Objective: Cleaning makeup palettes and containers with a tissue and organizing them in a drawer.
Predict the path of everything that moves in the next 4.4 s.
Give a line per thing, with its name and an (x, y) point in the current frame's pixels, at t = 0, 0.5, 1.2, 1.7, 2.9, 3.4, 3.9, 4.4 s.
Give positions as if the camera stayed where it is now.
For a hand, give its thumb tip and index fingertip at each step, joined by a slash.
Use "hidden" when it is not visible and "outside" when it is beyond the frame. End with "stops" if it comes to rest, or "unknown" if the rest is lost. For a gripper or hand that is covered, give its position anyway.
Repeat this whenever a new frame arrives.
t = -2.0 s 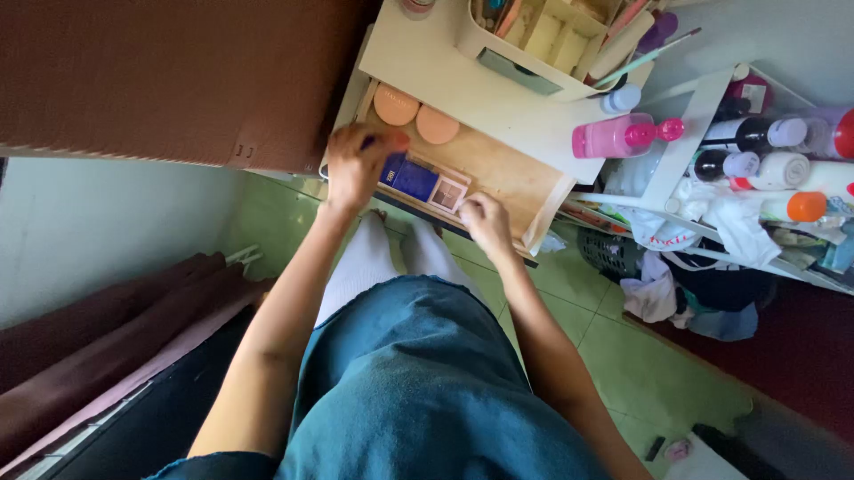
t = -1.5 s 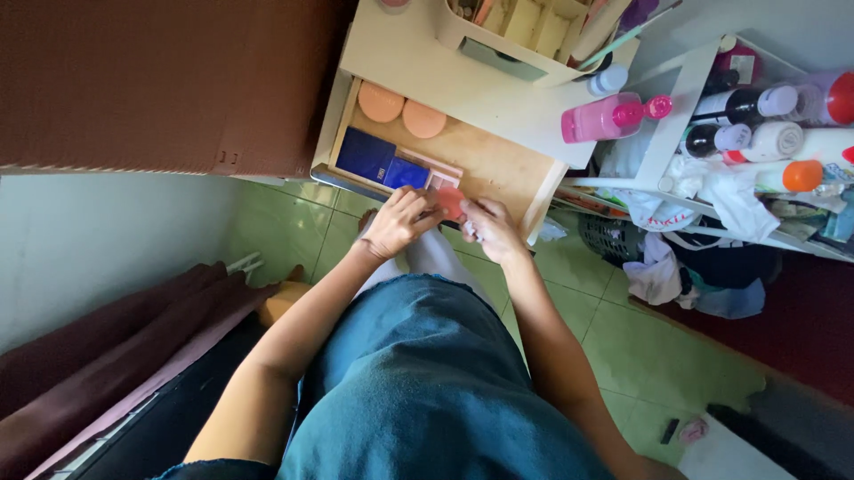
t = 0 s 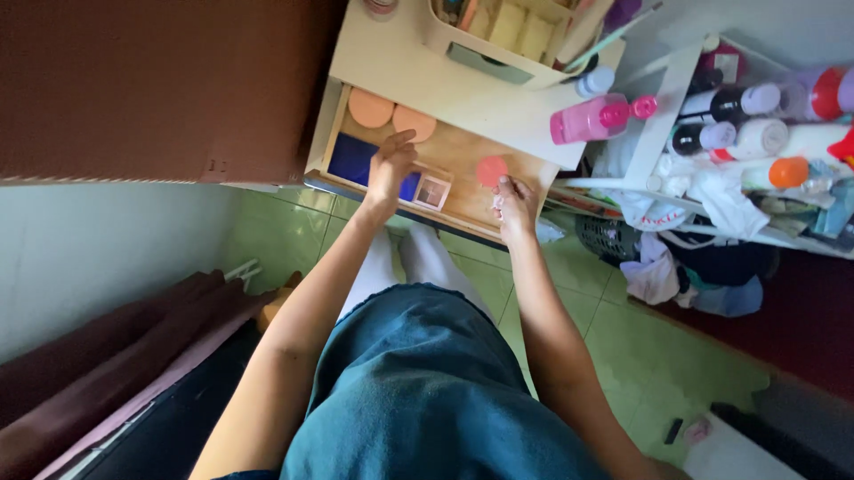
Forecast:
small round coral container: (491, 171) (472, 177) (428, 159) (428, 158) (487, 179) (395, 142) (385, 167) (410, 177)
small crumpled stained tissue: (498, 204) (483, 208) hidden hidden (505, 205) (481, 165) (450, 171) (487, 192)
left hand: (415, 154)/(415, 133) (353, 167)/(361, 153) (363, 199)/(369, 185) (366, 201)/(371, 187) (420, 195)/(429, 180) (402, 144)/(396, 121) (390, 168)/(384, 146) (415, 179)/(413, 156)
right hand: (502, 175)/(499, 178) (483, 179)/(482, 180) (436, 155)/(441, 155) (435, 158)/(442, 152) (494, 180)/(504, 176) (481, 161)/(480, 146) (447, 166)/(441, 165) (489, 191)/(484, 174)

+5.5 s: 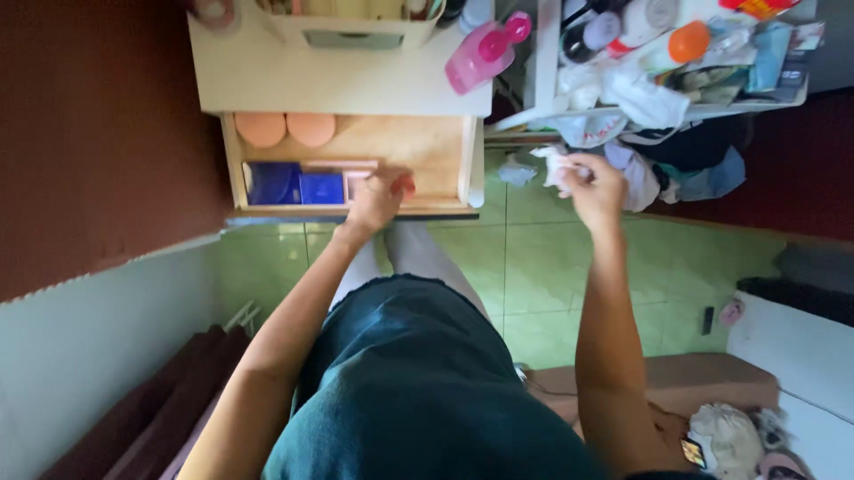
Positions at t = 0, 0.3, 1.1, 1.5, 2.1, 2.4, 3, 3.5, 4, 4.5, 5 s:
small crumpled stained tissue: (555, 168) (611, 111) (657, 96) (685, 87) stops
large white tissue: (647, 100) (646, 99) (641, 95) (508, 151) (424, 200) (501, 165) (482, 162) (500, 159) (480, 156) (474, 189) (467, 194)
pink powder compact with clear lid: hidden hidden hidden hidden hidden hidden hidden (346, 33) (402, 142) (416, 163) (414, 166)
left hand: (403, 189)/(411, 174) (408, 190)/(425, 183) (410, 187)/(424, 168) (444, 171)/(455, 141) (427, 205)/(424, 171) (342, 166)/(334, 144) (317, 9)/(297, 9) (322, 38)/(323, 25) (380, 151)/(391, 141) (404, 173)/(398, 155) (401, 170)/(401, 156)
right hand: (557, 175)/(566, 159) (612, 119)/(612, 101) (651, 104)/(672, 80) (509, 193)/(523, 184) (437, 206)/(432, 206) (522, 152)/(522, 151) (507, 171)/(511, 173) (549, 169)/(545, 170) (515, 149)/(517, 150) (502, 163)/(539, 108) (493, 173)/(531, 111)

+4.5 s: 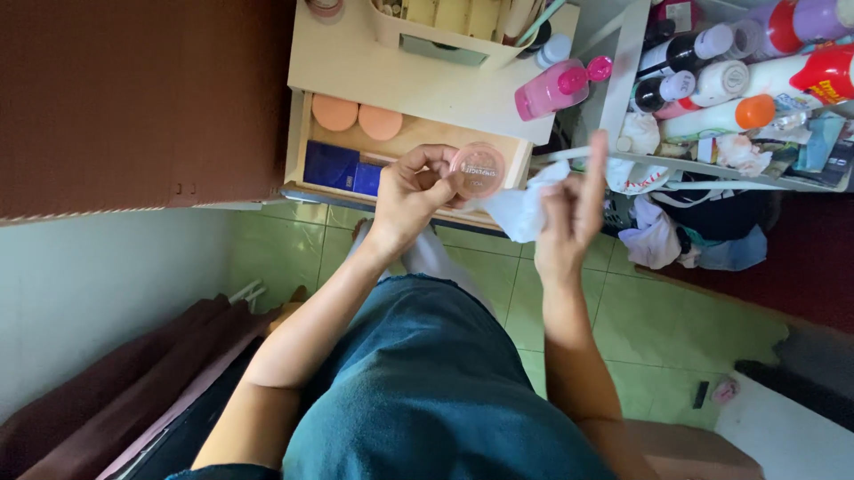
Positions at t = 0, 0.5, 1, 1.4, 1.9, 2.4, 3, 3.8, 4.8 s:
large white tissue: (523, 207) (513, 211) (490, 224) (520, 211) (526, 172) (518, 197) (496, 208) (484, 192) hidden
pink powder compact with clear lid: (476, 171) (476, 172) (471, 175) (459, 189) (471, 189) (479, 200) (469, 168) (455, 123) (452, 118)
left hand: (464, 178)/(461, 160) (464, 173)/(465, 161) (461, 176)/(470, 164) (459, 181)/(476, 167) (468, 196)/(487, 163) (472, 206)/(488, 151) (468, 204)/(466, 125) (424, 90)/(480, 76) (413, 79)/(476, 97)
right hand: (557, 186)/(604, 142) (544, 195)/(594, 144) (517, 200)/(530, 153) (550, 184)/(544, 155) (523, 186)/(573, 163) (505, 189)/(520, 178) (502, 191)/(520, 181) (469, 169)/(465, 148) (464, 162)/(459, 149)

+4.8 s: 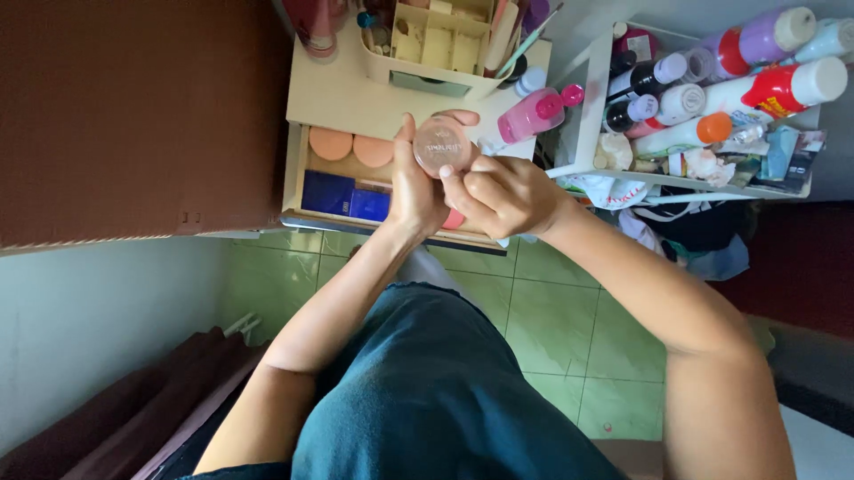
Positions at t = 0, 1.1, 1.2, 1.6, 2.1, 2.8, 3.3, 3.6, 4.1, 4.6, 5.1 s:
large white tissue: hidden (502, 185) (509, 190) (549, 199) (473, 181) (499, 139) (438, 153) (438, 177) (441, 178) (449, 172) (437, 186)
pink powder compact with clear lid: (442, 147) (423, 170) (420, 167) (426, 172) (436, 188) (440, 182) (453, 191) (448, 198) stops
left hand: (405, 114)/(463, 128) (393, 120)/(447, 136) (392, 123)/(447, 136) (401, 133)/(462, 152) (403, 144)/(477, 174) (402, 135)/(465, 192) (412, 144)/(483, 180) (412, 146)/(475, 189) (413, 143)/(477, 193) (414, 140)/(471, 194) (421, 141)/(472, 193)
right hand: (455, 185)/(449, 173) (504, 159)/(507, 133) (514, 187)/(516, 151) (557, 204)/(552, 163) (490, 169)/(482, 173) (547, 149)/(513, 122) (474, 144)/(432, 137) (467, 168)/(433, 171) (469, 172)/(442, 160) (462, 174)/(462, 168) (457, 180)/(443, 179)

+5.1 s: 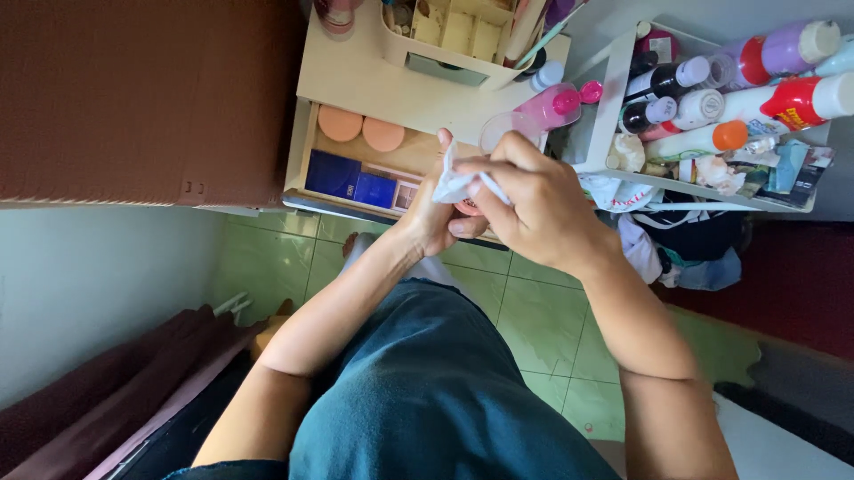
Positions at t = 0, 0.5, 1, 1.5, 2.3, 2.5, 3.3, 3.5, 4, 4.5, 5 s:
large white tissue: (456, 181) (467, 196) (472, 181) (539, 192) (454, 200) (443, 181) (462, 174) (458, 178) (462, 204) (465, 211) (438, 191)
pink powder compact with clear lid: (471, 197) (475, 187) (478, 186) (474, 188) (440, 147) (435, 145) (448, 123) stops
left hand: (440, 133)/(488, 189) (442, 126)/(495, 175) (447, 143)/(503, 174) (444, 134)/(507, 163) (420, 113)/(448, 122) (420, 113)/(444, 119) (417, 166)/(401, 126) (454, 187)/(451, 172) (425, 187)/(414, 201) (431, 208)/(435, 200) (412, 149)/(420, 128)
right hand: (478, 177)/(462, 174) (484, 215)/(458, 197) (483, 207)/(455, 186) (563, 184)/(544, 198) (457, 160)/(454, 162) (445, 151)/(443, 149) (481, 144)/(484, 146) (475, 167)/(474, 165) (493, 198)/(507, 191) (512, 196)/(507, 194) (455, 199)/(465, 192)

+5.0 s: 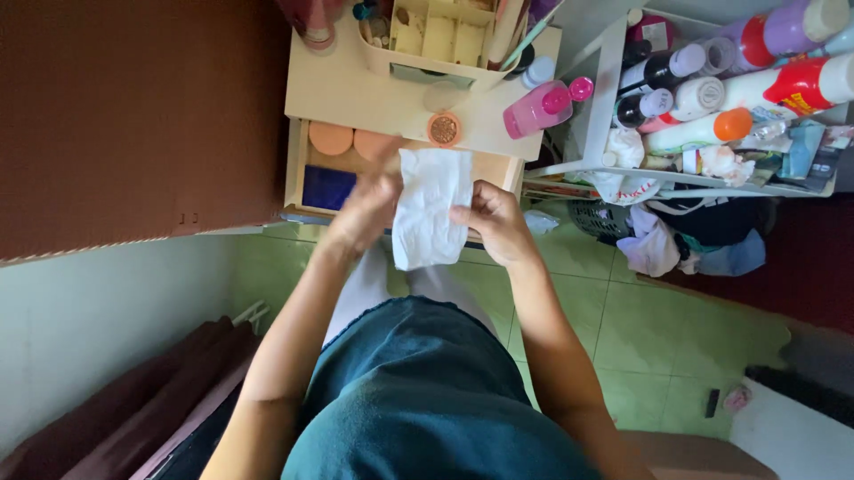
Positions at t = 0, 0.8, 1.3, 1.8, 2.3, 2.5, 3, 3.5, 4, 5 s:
large white tissue: (432, 207) (442, 227) (466, 212) (435, 215) (454, 211) (450, 202) (445, 194) (450, 153) (436, 109) (438, 105)
left hand: (397, 174)/(407, 148) (416, 206)/(416, 167) (393, 207)/(395, 183) (432, 210)/(436, 200) (437, 210)/(446, 190) (428, 205)/(441, 188) (438, 192)/(427, 181) (429, 158)/(435, 144) (419, 123)/(424, 124) (433, 132)/(437, 123)
right hand: (450, 214)/(460, 206) (474, 222)/(456, 218) (470, 209)/(482, 198) (466, 233)/(473, 207) (462, 229)/(458, 224) (468, 206)/(467, 221) (464, 193)/(465, 203) (465, 154)/(458, 139) (461, 117)/(448, 110) (457, 128)/(445, 115)

